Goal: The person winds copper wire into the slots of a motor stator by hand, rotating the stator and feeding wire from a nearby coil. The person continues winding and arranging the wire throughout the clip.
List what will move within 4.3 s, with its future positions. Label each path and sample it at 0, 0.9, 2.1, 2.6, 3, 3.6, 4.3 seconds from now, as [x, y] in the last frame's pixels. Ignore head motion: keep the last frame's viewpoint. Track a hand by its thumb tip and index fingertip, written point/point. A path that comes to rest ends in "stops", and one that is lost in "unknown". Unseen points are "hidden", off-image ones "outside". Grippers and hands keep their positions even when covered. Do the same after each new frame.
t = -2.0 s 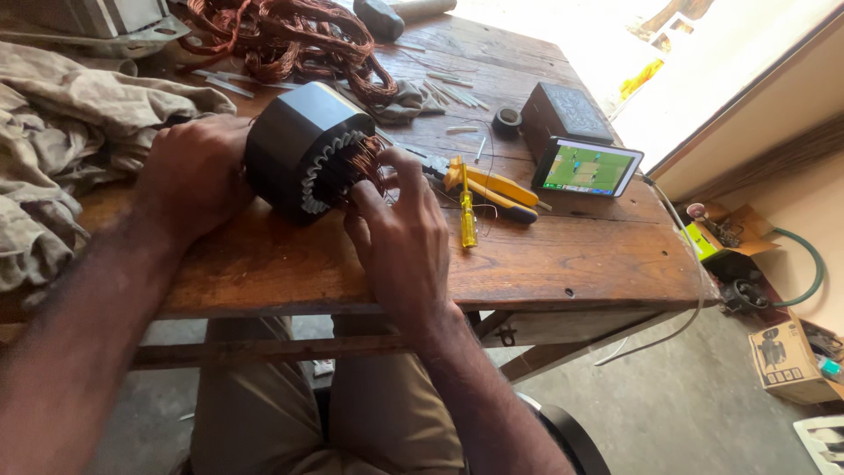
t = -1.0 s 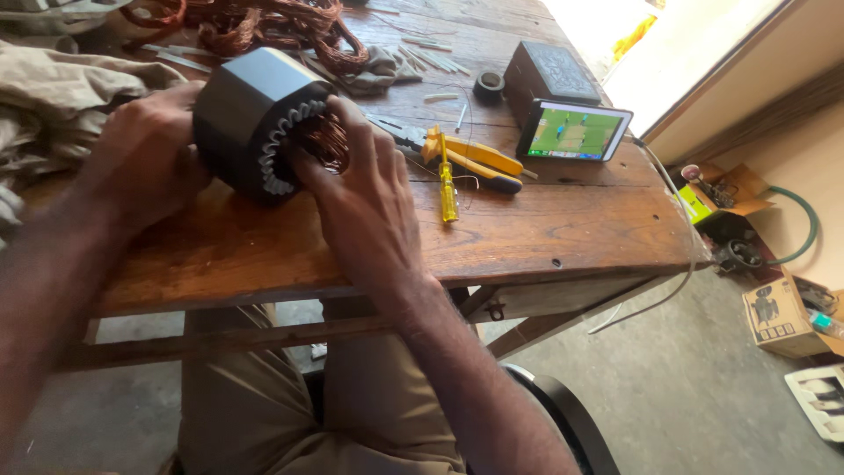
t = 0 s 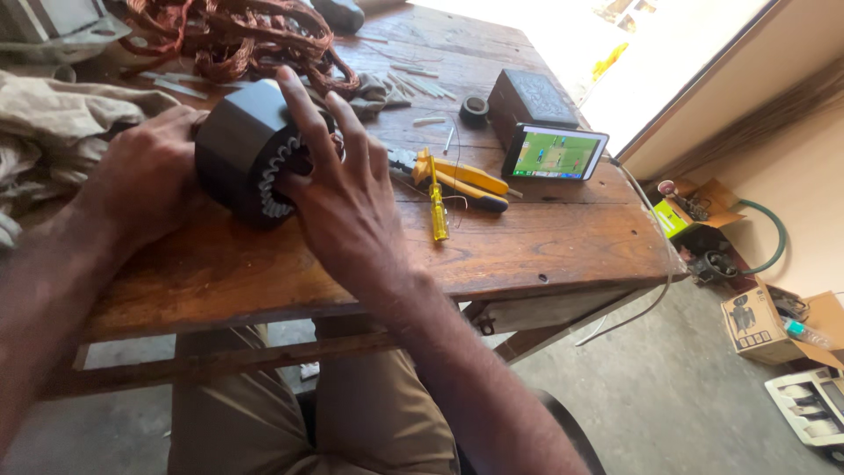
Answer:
left hand: [220, 163]/[223, 157] [181, 167]/[192, 130] [206, 162]/[212, 135] [217, 168]/[227, 141] [219, 166]/[229, 135] [211, 152]/[228, 127] [244, 162]/[244, 141]
right hand: [289, 192]/[281, 193] [291, 198]/[318, 179] [297, 206]/[292, 168] [305, 209]/[290, 177] [284, 196]/[277, 189] [322, 194]/[331, 178] [329, 186]/[330, 186]

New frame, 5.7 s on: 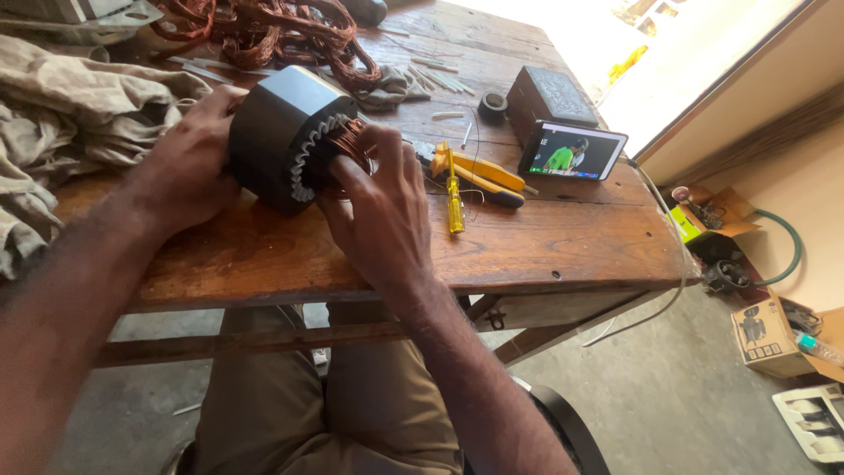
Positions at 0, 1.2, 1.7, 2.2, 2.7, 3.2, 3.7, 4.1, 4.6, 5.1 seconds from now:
left hand: [243, 167]/[274, 144] [220, 155]/[244, 119] [236, 176]/[248, 133] [236, 141]/[235, 128] [233, 147]/[222, 124] [220, 132]/[233, 123] [227, 143]/[237, 131] [246, 168]/[261, 134] [244, 166]/[256, 131] [229, 172]/[237, 120]
right hand: [320, 200]/[338, 168] [322, 202]/[335, 171] [334, 198]/[343, 163] [332, 195]/[345, 141] [345, 204]/[336, 192] [421, 445]/[389, 406] [432, 428]/[399, 386] [414, 332]/[381, 283] [355, 204]/[354, 179] [346, 184]/[348, 167]

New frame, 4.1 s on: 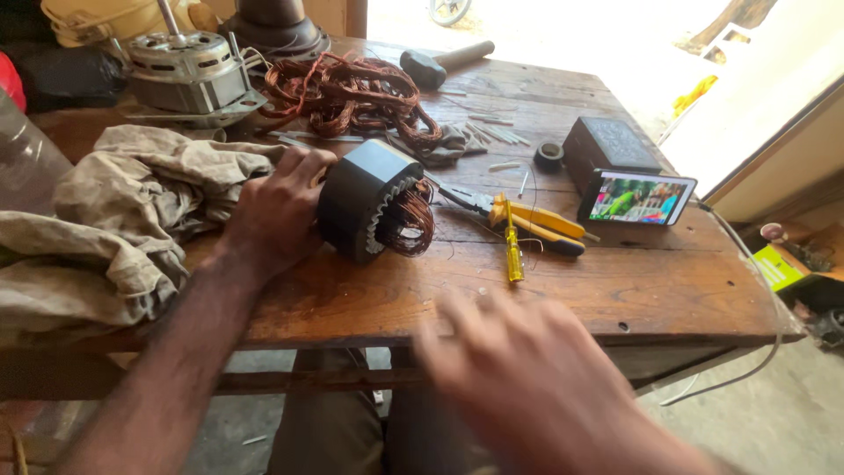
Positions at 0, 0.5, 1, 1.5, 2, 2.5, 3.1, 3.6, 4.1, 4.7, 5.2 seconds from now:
black motor stator with copper windings: [371, 199] [365, 197] [351, 192] [357, 194] stops
left hand: [322, 219]/[336, 189] [321, 218]/[332, 187] [307, 222]/[317, 178] [328, 218]/[334, 201] [322, 217]/[328, 201] [323, 216]/[350, 198] [307, 206]/[335, 174] [301, 205]/[323, 187] [325, 203]/[328, 205] [316, 219]/[330, 183] [323, 209]/[332, 172]
right hand: [474, 379]/[442, 328] [418, 251]/[417, 229] [409, 233]/[411, 217] [408, 229]/[410, 215] [409, 227]/[413, 216] [395, 234]/[395, 214] [388, 242]/[403, 218] [391, 257]/[407, 224] [389, 239]/[394, 229] [419, 230]/[419, 225] [409, 228]/[415, 222]

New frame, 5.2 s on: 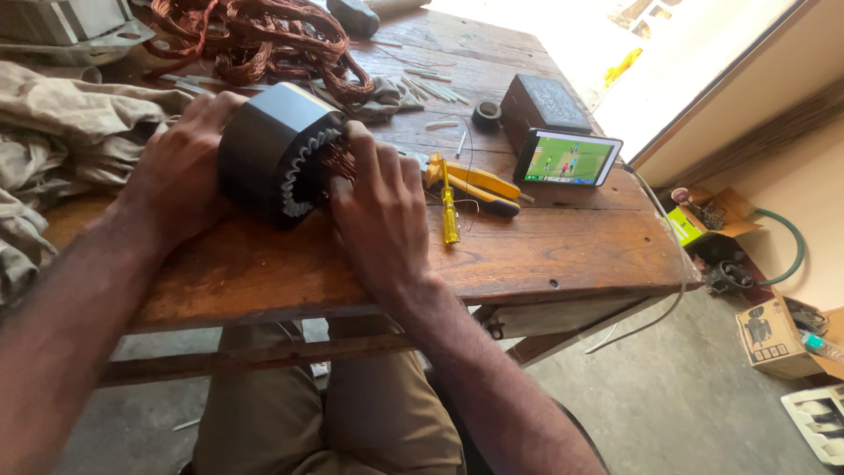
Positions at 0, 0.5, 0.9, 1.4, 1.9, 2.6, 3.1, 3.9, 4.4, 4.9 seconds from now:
left hand: [243, 172]/[250, 128] [255, 185]/[259, 132] [252, 188]/[259, 128] [252, 194]/[257, 126] [255, 186]/[260, 133] [252, 169]/[251, 154] [255, 180]/[255, 161] [257, 173]/[258, 166] [260, 166]/[257, 163] [254, 172]/[253, 167]
right hand: [341, 191]/[348, 184] [339, 194]/[340, 175] [337, 196]/[340, 175] [330, 200]/[340, 176] [332, 195]/[336, 175] [327, 197]/[341, 176] [329, 205]/[341, 178] [342, 188]/[341, 176] [329, 198]/[336, 172] [337, 199]/[341, 176]

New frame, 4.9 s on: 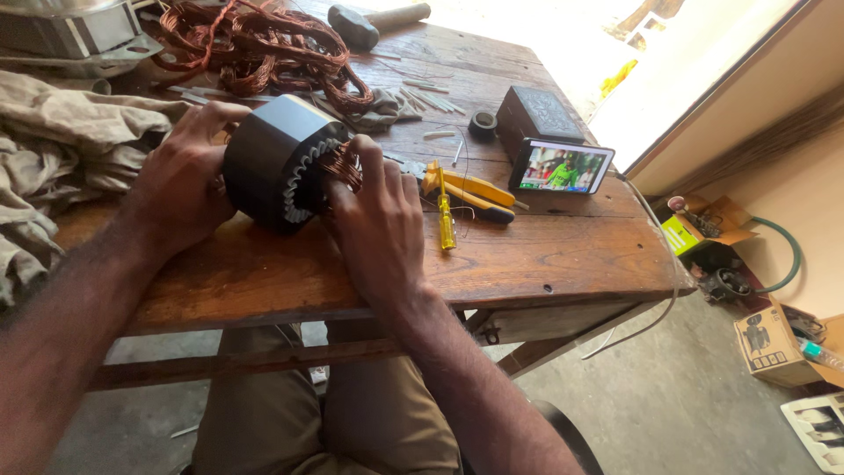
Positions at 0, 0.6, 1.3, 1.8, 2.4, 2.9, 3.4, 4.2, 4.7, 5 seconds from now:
left hand: [256, 180]/[255, 175] [250, 184]/[261, 168] [252, 201]/[267, 195] [257, 197]/[281, 161] [235, 186]/[263, 146] [251, 189]/[274, 161] [235, 196]/[262, 147] [224, 165]/[245, 138] [228, 159]/[233, 137] [233, 146]/[231, 134]
right hand: [337, 206]/[341, 184] [341, 197]/[352, 188] [308, 209]/[312, 169] [309, 220]/[321, 185] [310, 223]/[338, 188] [311, 205]/[312, 184] [316, 211]/[331, 179] [315, 219]/[335, 184] [317, 216]/[336, 179] [315, 216]/[341, 178]

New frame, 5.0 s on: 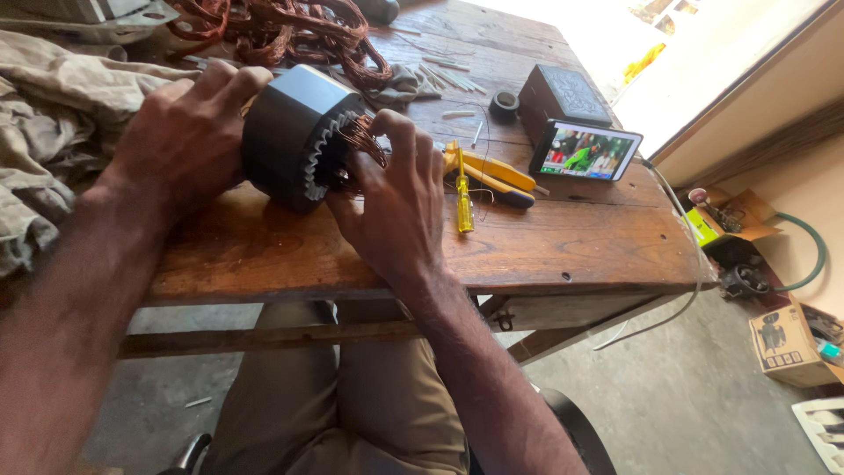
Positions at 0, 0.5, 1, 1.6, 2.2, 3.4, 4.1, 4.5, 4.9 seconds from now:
black motor stator with copper windings: [302, 137] [305, 138] [304, 139] [304, 142] [309, 139] [303, 141] [313, 144] [317, 144] [327, 147]
left hand: [248, 120]/[247, 108] [237, 107]/[238, 93] [256, 164]/[245, 133] [256, 148]/[262, 122] [267, 154]/[272, 129] [254, 173]/[267, 136] [250, 142]/[267, 131] [258, 169]/[281, 126] [257, 147]/[286, 121]
right hand: [330, 194]/[357, 156] [331, 196]/[359, 162] [328, 185]/[333, 163] [328, 196]/[360, 167] [342, 193]/[354, 156] [339, 196]/[345, 157] [347, 196]/[350, 162] [351, 197]/[359, 166] [359, 199]/[367, 167]

